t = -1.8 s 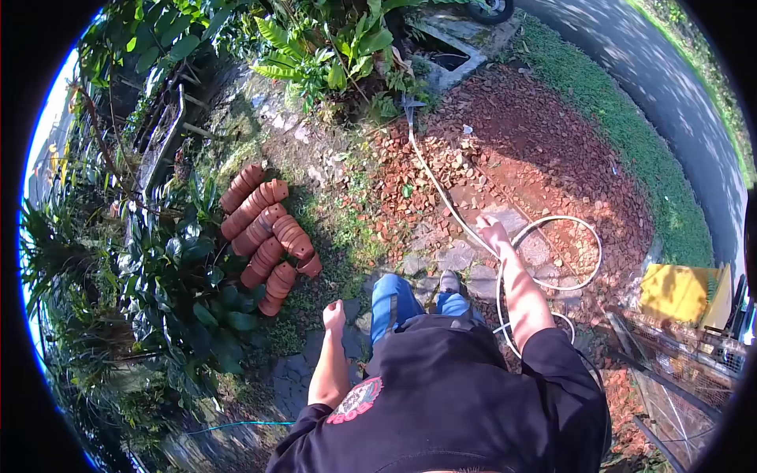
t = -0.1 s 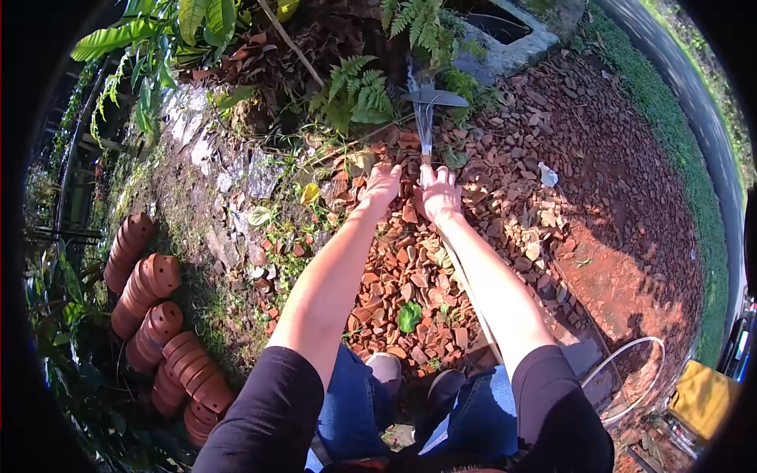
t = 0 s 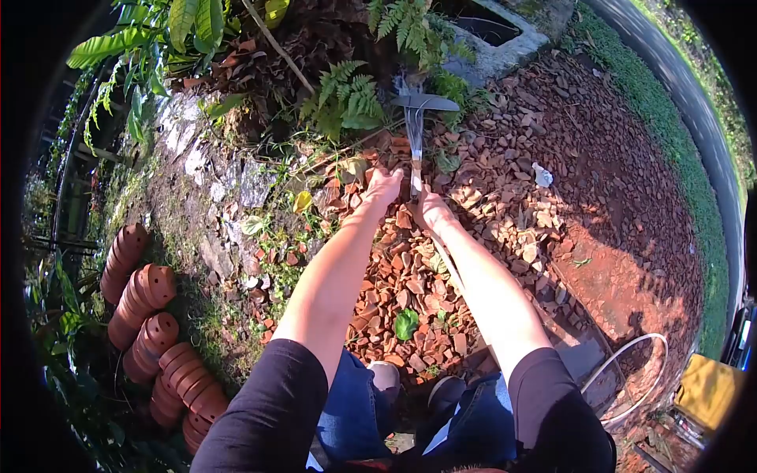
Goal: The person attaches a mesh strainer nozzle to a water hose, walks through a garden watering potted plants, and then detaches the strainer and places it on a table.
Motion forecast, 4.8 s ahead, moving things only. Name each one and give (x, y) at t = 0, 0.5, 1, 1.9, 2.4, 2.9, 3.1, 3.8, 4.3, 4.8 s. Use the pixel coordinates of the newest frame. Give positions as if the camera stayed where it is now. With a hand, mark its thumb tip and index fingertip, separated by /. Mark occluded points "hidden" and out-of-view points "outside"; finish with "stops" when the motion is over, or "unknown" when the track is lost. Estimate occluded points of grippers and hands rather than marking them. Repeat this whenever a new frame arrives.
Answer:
round metal mesh strainer: (420, 106) (397, 102) (410, 66) hidden hidden hidden hidden hidden hidden hidden
beige water hose: (453, 270) (475, 262) (496, 241) hidden hidden hidden hidden hidden hidden hidden
left hand: (401, 170)/(382, 171) (410, 123)/(417, 127) (442, 92)/(451, 94) unknown
right hand: (423, 198)/(423, 191) (430, 183)/(429, 179) (453, 124)/(459, 139) unknown

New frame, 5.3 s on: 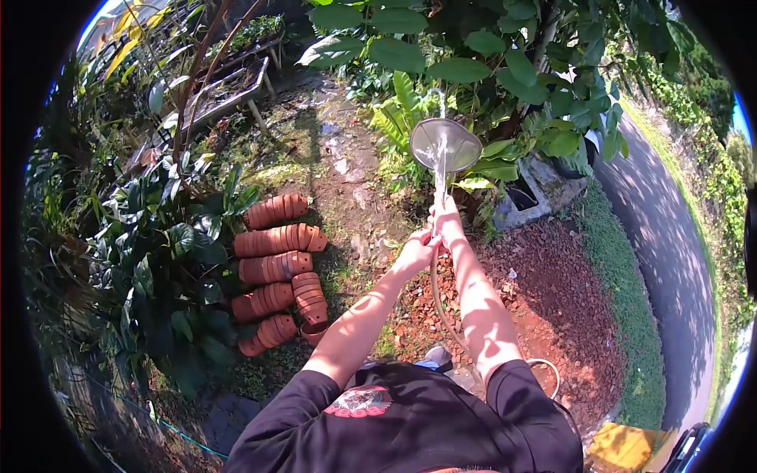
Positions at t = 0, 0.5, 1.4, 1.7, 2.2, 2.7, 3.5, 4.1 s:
round metal mesh strainer: (445, 147) (409, 153) (444, 172) (440, 173) (420, 175) (427, 182) (353, 177) (402, 197)
beige water hose: (436, 296) (393, 316) (411, 322) (417, 324) (425, 328) (416, 333) (368, 336) (373, 345)
left hand: (442, 238)/(445, 238) (404, 249)/(408, 252) (392, 271)/(392, 264) (371, 265)/(377, 263) (385, 280)/(388, 279) (352, 305)/(357, 303) (292, 327)/(300, 324) (325, 321)/(331, 309)
right hand: (434, 198)/(435, 201) (401, 216)/(405, 208) (432, 225)/(435, 218) (435, 222)/(435, 220) (427, 227)/(427, 225) (427, 233)/(427, 233) (354, 229)/(361, 228) (388, 251)/(395, 249)

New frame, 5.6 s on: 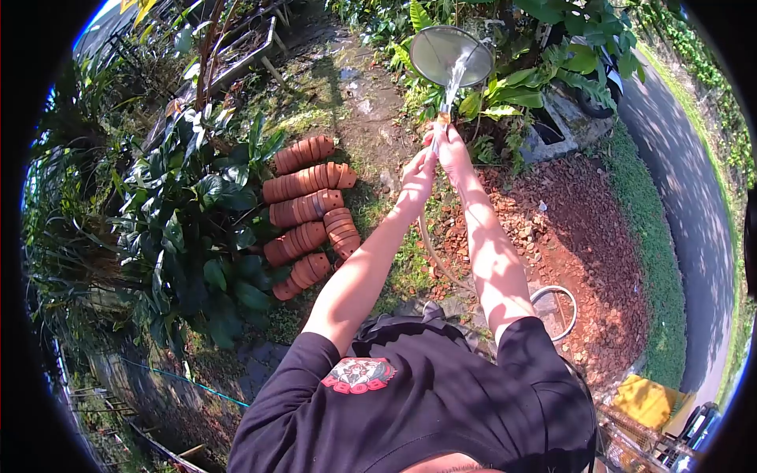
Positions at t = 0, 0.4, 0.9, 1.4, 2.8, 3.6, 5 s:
round metal mesh strainer: (451, 59) (464, 71) (464, 68) (467, 61) (463, 61) (454, 55) (489, 57)
beige water hose: (428, 242) (431, 246) (430, 247) (437, 251) (441, 253) (438, 254) (445, 257)
left hand: (434, 154)/(438, 151) (427, 156)/(438, 162) (422, 159)/(431, 167) (429, 159)/(438, 165) (444, 164)/(446, 158) (440, 159)/(438, 151) (452, 165)/(458, 176)
right hand: (438, 127)/(431, 129) (458, 117)/(443, 117) (451, 122)/(437, 123) (453, 124)/(442, 125) (461, 122)/(443, 125) (456, 119)/(441, 120) (479, 107)/(463, 110)

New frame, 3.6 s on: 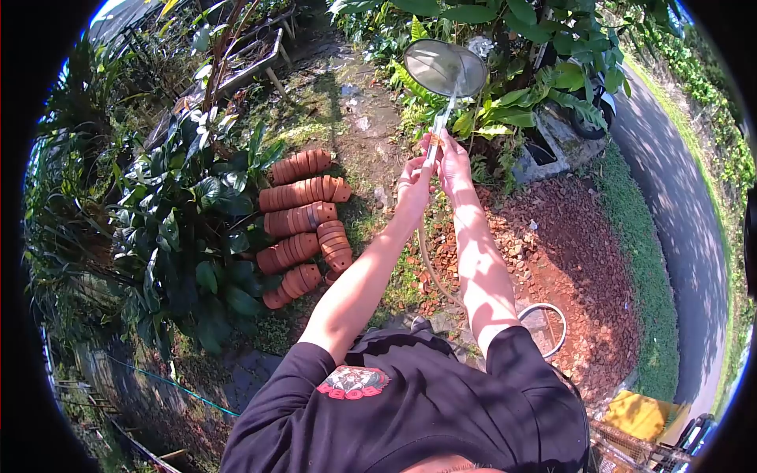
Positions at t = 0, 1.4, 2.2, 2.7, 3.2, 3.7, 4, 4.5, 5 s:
round metal mesh strainer: (446, 71) (478, 73) (476, 60) (462, 71) (457, 69) (456, 88) (449, 92) (429, 102) (406, 114)
beige water hose: (426, 258) (431, 260) (443, 253) (445, 254) (436, 249) (428, 259) (431, 259) (416, 256) (403, 269)
left hand: (429, 167)/(428, 160) (441, 173)/(446, 184) (444, 154)/(452, 157) (443, 155)/(449, 169) (444, 157)/(452, 160) (446, 181)/(444, 179) (442, 195)/(440, 185) (337, 229)/(345, 223) (309, 266)/(318, 259)
right hand: (446, 131)/(432, 131) (467, 119)/(452, 122) (462, 116)/(448, 112) (457, 133)/(458, 128) (456, 132)/(453, 128) (442, 143)/(446, 140) (446, 144)/(443, 143) (427, 149)/(427, 150) (409, 161)/(408, 160)

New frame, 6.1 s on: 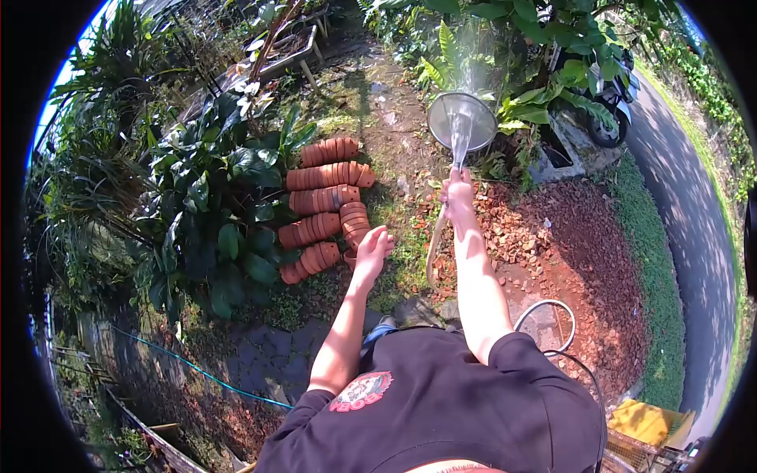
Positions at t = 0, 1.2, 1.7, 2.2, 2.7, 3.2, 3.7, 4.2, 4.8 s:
round metal mesh strainer: (461, 123) (455, 99) (439, 87) (424, 118) (419, 100) (398, 90) (392, 93) (359, 72) (442, 85)
beige water hose: (434, 242) (392, 240) (315, 163) (363, 243) (353, 241) (336, 237) (340, 243) (320, 233) (375, 267)
left hand: (384, 234)/(387, 228) (397, 263)/(390, 270) (290, 169)/(287, 173) (336, 250)/(336, 260) (324, 262)/(327, 265) (313, 268)/(315, 273) (318, 270)/(320, 276) (307, 268)/(309, 282) (346, 279)/(347, 283)
right hand: (454, 168)/(451, 172) (445, 145)/(445, 146) (424, 118)/(422, 117) (421, 164)/(423, 165) (412, 147)/(414, 149) (392, 138)/(392, 141) (389, 140)/(390, 143) (352, 125)/(355, 128) (439, 159)/(438, 159)

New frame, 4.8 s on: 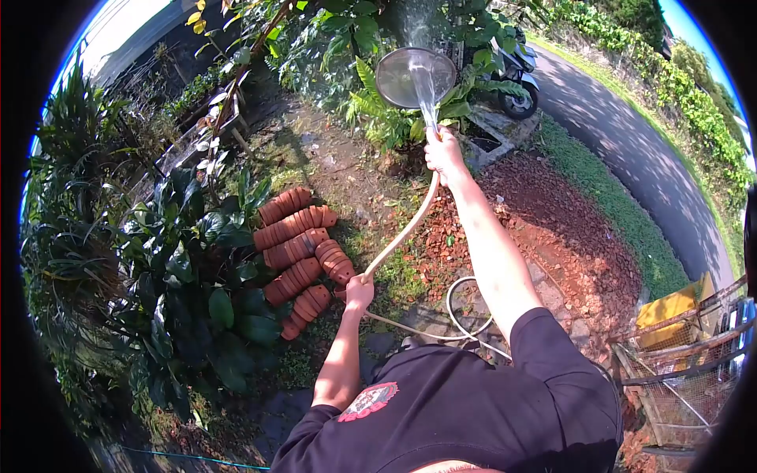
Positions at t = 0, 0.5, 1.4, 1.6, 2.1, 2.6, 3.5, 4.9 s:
round metal mesh strainer: (416, 79) (458, 153) (382, 170) (402, 182) (409, 153) (415, 144) (358, 145) (340, 126)
beige water hose: (399, 239) (411, 279) (330, 274) (341, 279) (352, 263) (365, 254) (344, 263) (335, 253)
left hand: (370, 272)/(370, 279) (371, 309)/(370, 309) (303, 305)/(306, 316) (312, 297)/(314, 307) (322, 285)/(324, 291) (335, 282)/(336, 287) (320, 294)/(323, 302) (319, 288)/(322, 301)
right hand: (427, 129)/(425, 131) (456, 190)/(454, 195) (375, 199)/(375, 203) (396, 209)/(395, 210) (404, 189)/(403, 190) (411, 177)/(410, 182) (363, 178)/(361, 180) (349, 160)/(349, 163)

